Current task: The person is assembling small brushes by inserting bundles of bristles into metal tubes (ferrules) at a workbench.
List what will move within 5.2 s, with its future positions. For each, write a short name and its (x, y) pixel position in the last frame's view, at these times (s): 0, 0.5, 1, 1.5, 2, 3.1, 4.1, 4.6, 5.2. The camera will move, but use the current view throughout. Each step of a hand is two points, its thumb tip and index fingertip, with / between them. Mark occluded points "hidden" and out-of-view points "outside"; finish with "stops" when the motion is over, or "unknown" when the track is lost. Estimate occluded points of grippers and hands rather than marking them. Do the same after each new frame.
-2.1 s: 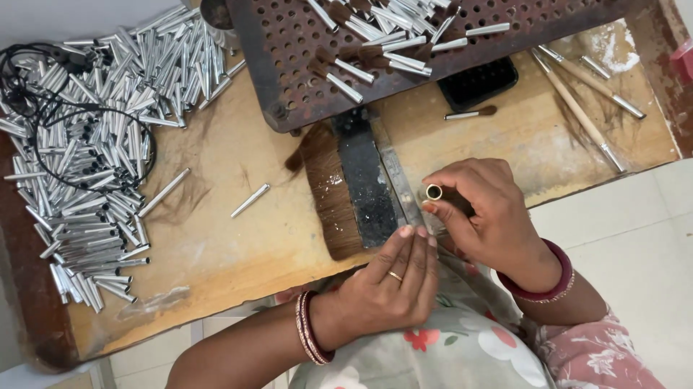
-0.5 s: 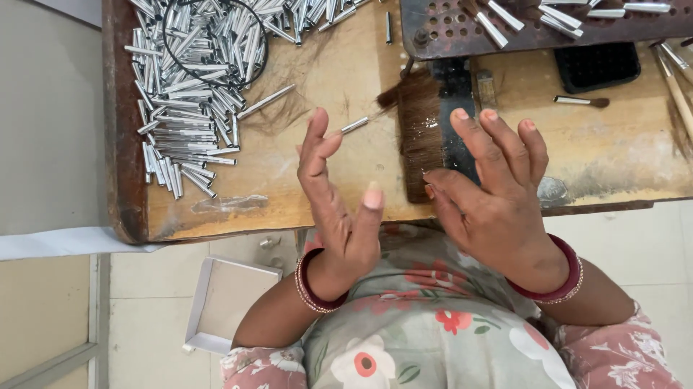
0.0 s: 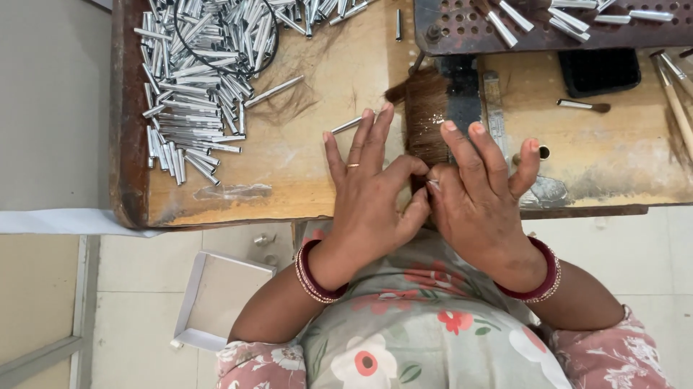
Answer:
brass cylindrical cup: (539, 153) (539, 153) (539, 153) (539, 153) (539, 153) (556, 160) (546, 140) (535, 150) (551, 147)
small bundle of brown bristles: (422, 186) (460, 196) (464, 210) (490, 216) (547, 161) (548, 164) (536, 139) (536, 143) (551, 190)
left hand: (420, 195)/(418, 168) (429, 204)/(420, 173) (467, 216)/(460, 225) (472, 214)/(461, 225) (516, 179)/(502, 107) (438, 170)/(426, 174) (390, 150)/(380, 140) (406, 160)/(395, 148) (512, 190)/(514, 158)
right hand: (435, 177)/(445, 179) (480, 201)/(488, 195) (462, 222)/(470, 202) (475, 244)/(487, 194) (561, 160)/(559, 163) (511, 165)/(536, 150) (506, 149)/(532, 143) (525, 148)/(544, 134) (587, 195)/(567, 188)

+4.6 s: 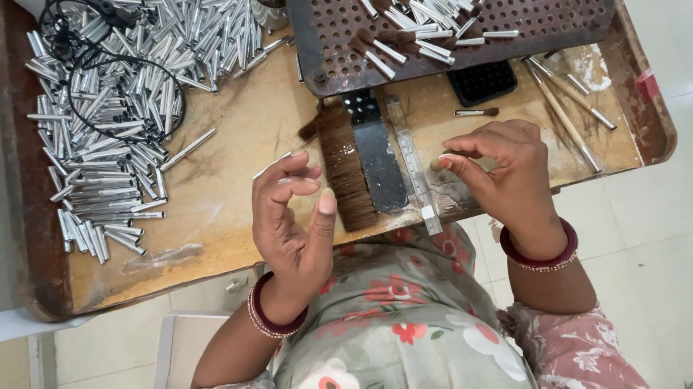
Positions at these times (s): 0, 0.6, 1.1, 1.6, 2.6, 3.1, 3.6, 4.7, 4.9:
small bundle of brown bristles: (447, 156) (462, 197) (444, 213) (467, 214) (484, 207) (463, 200) (452, 206) (441, 242) (433, 243)
silver metal ferrule: (174, 159) (174, 159) (174, 159) (174, 159) (183, 109) (187, 83) (331, 173) (413, 239) (412, 240)
left hand: (327, 195)/(313, 187) (421, 206)/(419, 176) (428, 211)/(431, 228) (387, 213)/(389, 220) (216, 137)/(219, 131) (185, 97)/(187, 73) (326, 181)/(322, 174) (390, 238)/(392, 230) (386, 240)/(391, 231)
right hand: (439, 162)/(452, 147) (488, 196)/(477, 192) (464, 224)/(457, 210) (469, 220)/(473, 210) (494, 202)/(495, 199) (476, 196)/(476, 195) (458, 204)/(462, 199) (429, 240)/(435, 230) (424, 249)/(427, 230)

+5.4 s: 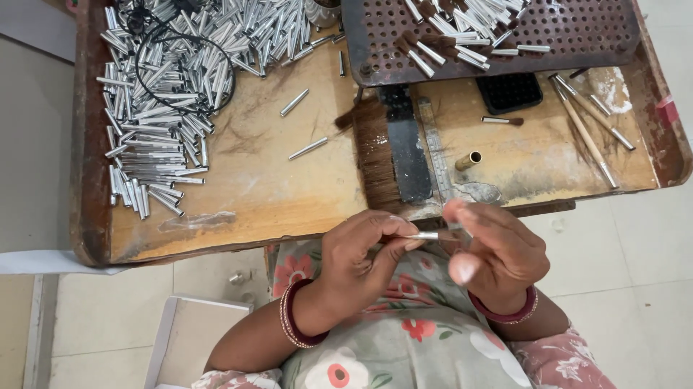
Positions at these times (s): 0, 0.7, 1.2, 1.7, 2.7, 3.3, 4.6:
wooden stick with metal tip: (584, 133) (584, 133) (584, 133) (588, 121) (538, 154) (576, 135) (576, 135)
small bundle of brown bristles: (446, 236) (437, 245) (393, 210) (387, 204) (374, 192) (422, 224) (411, 225)
silver metal ferrule: (426, 236) (432, 245) (403, 210) (365, 185) (383, 194) (435, 230) (421, 241)
silver metal ferrule: hidden (413, 246) (336, 168) (263, 95) (279, 105) stops
left hand: (408, 239)/(406, 229) (414, 250)/(417, 237) (394, 221)/(397, 208) (356, 191)/(356, 180) (390, 202)/(384, 195) (420, 233)/(421, 217) (426, 243)/(419, 241)
right hand: (450, 261)/(461, 210) (435, 245)/(441, 225) (416, 225)/(418, 209) (595, 155)/(603, 157) (547, 166)/(548, 160) (429, 238)/(435, 218) (432, 262)/(432, 251)

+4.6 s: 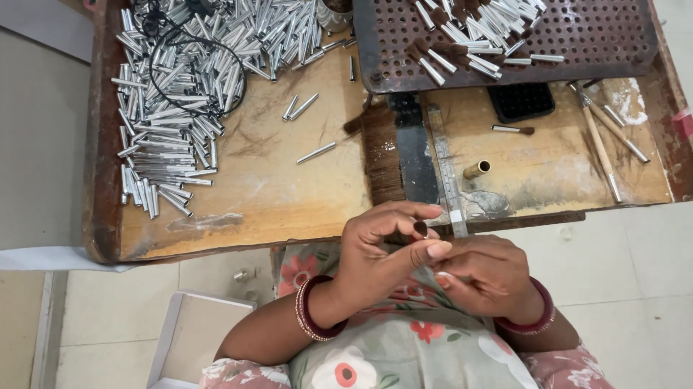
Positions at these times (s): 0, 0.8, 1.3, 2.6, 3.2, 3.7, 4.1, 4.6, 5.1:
small bundle of brown bristles: (421, 228) (426, 235) (421, 238) (481, 214) (527, 53) hidden hidden hidden hidden
silver metal ferrule: (432, 245) (438, 244) (432, 249) (493, 233) (550, 66) hidden hidden hidden hidden
small bundle of brown bristles: hidden hidden hidden hidden hidden hidden (386, 210) (423, 197) (440, 229)
left hand: (437, 248)/(429, 245) (422, 235)/(426, 223) (414, 232)/(418, 233) (446, 256)/(449, 238) (395, 223)/(393, 208) (350, 216)/(346, 165) (382, 222)/(375, 190) (384, 218)/(380, 199) (428, 226)/(422, 232)
right hand: (443, 266)/(443, 254) (443, 253)/(438, 242) (435, 256)/(433, 249) (499, 238)/(498, 229) (564, 84)/(565, 86) (413, 215)/(413, 204) (397, 202)/(406, 200) (432, 196)/(435, 190) (431, 242)/(440, 212)

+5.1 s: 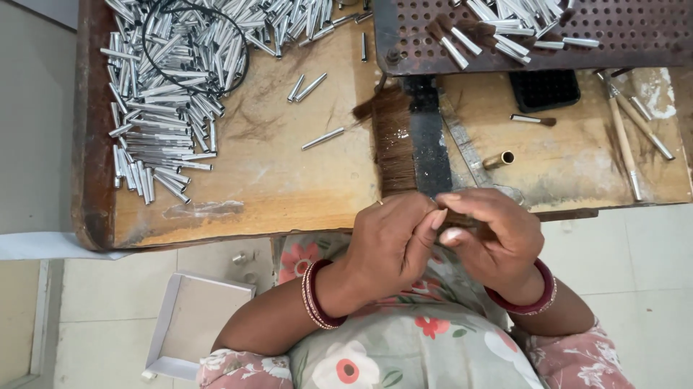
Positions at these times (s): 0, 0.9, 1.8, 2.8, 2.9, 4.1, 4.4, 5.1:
brass cylindrical cup: (498, 161) (498, 161) (498, 161) (513, 151) (510, 151) (504, 150) (509, 144) (509, 144)
small bundle of brown bristles: (453, 219) (469, 215) hidden (516, 151) (513, 150) (513, 143) (527, 147) (514, 210)
left hand: (442, 216)/(434, 222) (426, 201)/(423, 210) (488, 174)/(529, 105) (381, 166)/(371, 164) (377, 159)/(367, 156) (407, 170)/(395, 160) (447, 180)/(439, 162) (493, 203)/(489, 213)
right hand: (442, 233)/(453, 202) (495, 198)/(497, 200) (497, 184)/(514, 142) (487, 154)/(509, 141) (486, 154)/(509, 142) (505, 142)/(520, 135) (533, 141)/(534, 143) (502, 218)/(508, 185)

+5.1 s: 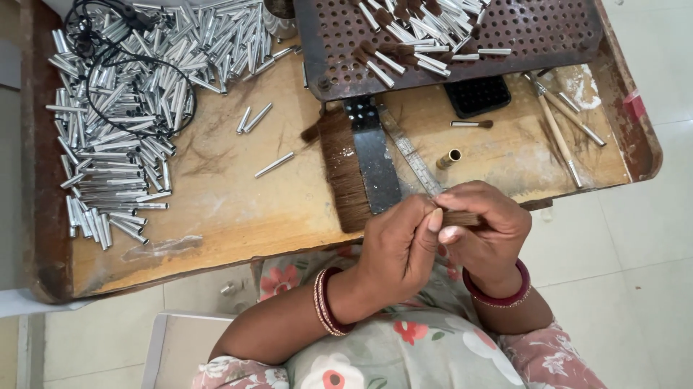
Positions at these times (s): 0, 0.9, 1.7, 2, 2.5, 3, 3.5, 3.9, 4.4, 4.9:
wooden stick with metal tip: (558, 134) (558, 134) (558, 134) (558, 134) (558, 134) (558, 134) (558, 134) (558, 134) (562, 107) (436, 230)
silver metal ferrule: (259, 118) hidden (419, 228) (417, 232) (415, 237) (410, 233) (414, 243) (411, 203) (351, 197) (344, 192)
small bundle of brown bristles: (460, 218) (478, 198) (441, 226) (434, 230) (437, 239) (431, 231) (426, 243) (382, 217) (335, 190) (328, 183)
silver metal ferrule: hidden hidden hidden hidden hidden hidden (401, 244) (272, 119) hidden hidden
left hand: (437, 215)/(437, 223) (254, 110)/(245, 88) (408, 235)/(411, 220) (405, 232)/(405, 221) (402, 236)/(401, 226) (404, 234)/(396, 225) (402, 242)/(400, 228) (354, 196)/(351, 171) (354, 201)/(350, 197) (344, 199)/(344, 188)
right hand: (451, 226)/(456, 194) (486, 193)/(488, 189) (458, 219)/(455, 211) (448, 224)/(446, 223) (428, 250)/(433, 229) (426, 252)/(432, 203) (431, 264)/(438, 210) (435, 210)/(441, 199) (563, 128)/(577, 127) (443, 231)/(454, 223)

